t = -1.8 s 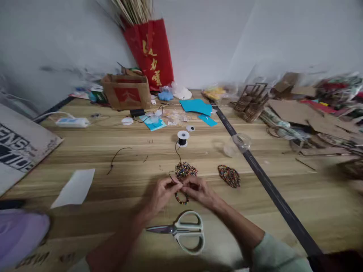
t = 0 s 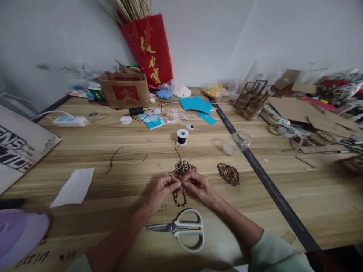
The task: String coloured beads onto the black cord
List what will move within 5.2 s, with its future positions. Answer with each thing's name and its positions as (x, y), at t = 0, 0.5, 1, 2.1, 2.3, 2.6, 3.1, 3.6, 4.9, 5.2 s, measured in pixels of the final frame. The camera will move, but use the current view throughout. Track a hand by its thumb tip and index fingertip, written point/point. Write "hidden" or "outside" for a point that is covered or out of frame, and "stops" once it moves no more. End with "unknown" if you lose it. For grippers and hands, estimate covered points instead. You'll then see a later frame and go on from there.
loop of coloured beads on black cord: (180, 199) (179, 196) (178, 195) (183, 194) (184, 195) (185, 194) (184, 189) (185, 185) (179, 205) (178, 204)
left hand: (184, 184)/(182, 187) (183, 183)/(178, 185) (183, 186)/(179, 187) (180, 189)/(181, 196) (179, 187)/(181, 195) (179, 186)/(180, 194) (179, 185)/(180, 191) (180, 186)/(181, 192) (184, 198)/(186, 197) (183, 194)/(182, 196)
right hand: (184, 183)/(183, 186) (184, 185)/(184, 188) (183, 187)/(184, 191) (183, 183)/(183, 187) (183, 185)/(181, 187) (183, 186)/(182, 189) (185, 182)/(184, 185) (186, 181)/(185, 185) (184, 200)/(179, 200) (185, 197)/(179, 198)

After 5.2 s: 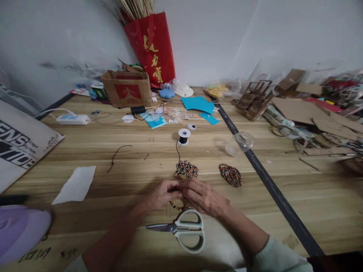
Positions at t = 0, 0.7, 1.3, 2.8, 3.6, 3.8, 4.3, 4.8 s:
left hand: (184, 195)/(183, 196) (181, 189)/(182, 191) (182, 190)/(181, 192) (182, 188)/(179, 188) (179, 187)/(180, 191) (179, 186)/(181, 189) stops
right hand: (186, 197)/(180, 198) (185, 186)/(185, 190) (185, 187)/(185, 190) (186, 189)/(179, 186) (184, 187)/(181, 188) (184, 186)/(183, 189) (183, 186)/(185, 190) (186, 188)/(187, 191)

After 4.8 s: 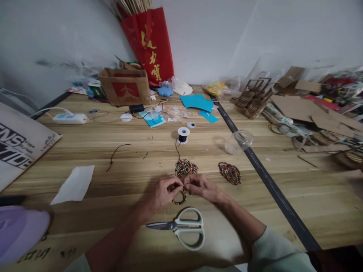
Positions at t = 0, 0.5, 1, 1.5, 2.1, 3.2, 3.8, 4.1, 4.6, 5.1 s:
left hand: (181, 186)/(183, 190) (180, 185)/(181, 190) (182, 187)/(183, 190) (180, 186)/(181, 191) (177, 184)/(178, 192) (179, 186)/(179, 191) (180, 188)/(180, 193) (180, 186)/(179, 192) (179, 182)/(183, 182) (180, 187)/(182, 189)

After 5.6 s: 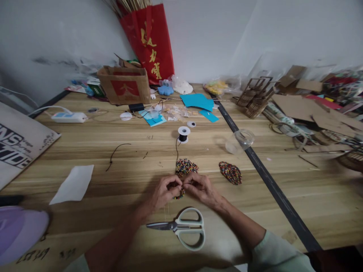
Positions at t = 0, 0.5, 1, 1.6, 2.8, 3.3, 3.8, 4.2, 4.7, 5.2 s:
left hand: (180, 188)/(180, 190) (181, 189)/(179, 193) (182, 185)/(183, 188) (181, 188)/(183, 186) (181, 183)/(177, 185) stops
right hand: (184, 186)/(185, 189) (184, 186)/(185, 191) (185, 181)/(185, 186) (185, 181)/(186, 186) (183, 189)/(181, 186) (179, 193)/(180, 189) (180, 190)/(180, 188) (182, 188)/(180, 187) stops

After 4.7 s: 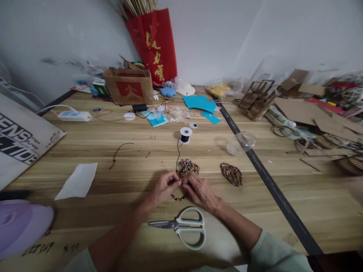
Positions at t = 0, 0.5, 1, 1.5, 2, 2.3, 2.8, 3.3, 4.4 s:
loop of coloured beads on black cord: (178, 194) (178, 193) (177, 194) (178, 195) (179, 201) (179, 200) (180, 200) (179, 197) (182, 199)
left hand: (183, 182)/(178, 184) (182, 183)/(178, 182) (182, 183)/(178, 182) (183, 184)/(180, 184) (181, 187)/(180, 190) (181, 187)/(180, 189) (181, 187)/(181, 190) (184, 186)/(180, 185) (181, 186)/(183, 191)
right hand: (184, 185)/(184, 188) (183, 186)/(185, 187) (183, 187)/(182, 188) (185, 188)/(180, 187) (184, 193)/(181, 193) (184, 191)/(181, 190) (186, 187)/(184, 190) (182, 193)/(182, 188) (186, 187)/(185, 191)

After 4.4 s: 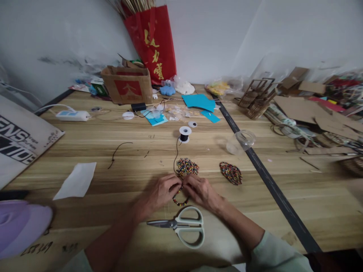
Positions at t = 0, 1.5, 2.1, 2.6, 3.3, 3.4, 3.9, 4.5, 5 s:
right hand: (185, 186)/(184, 190) (184, 186)/(184, 189) (185, 186)/(177, 186) (184, 184)/(181, 185) (182, 184)/(182, 186) stops

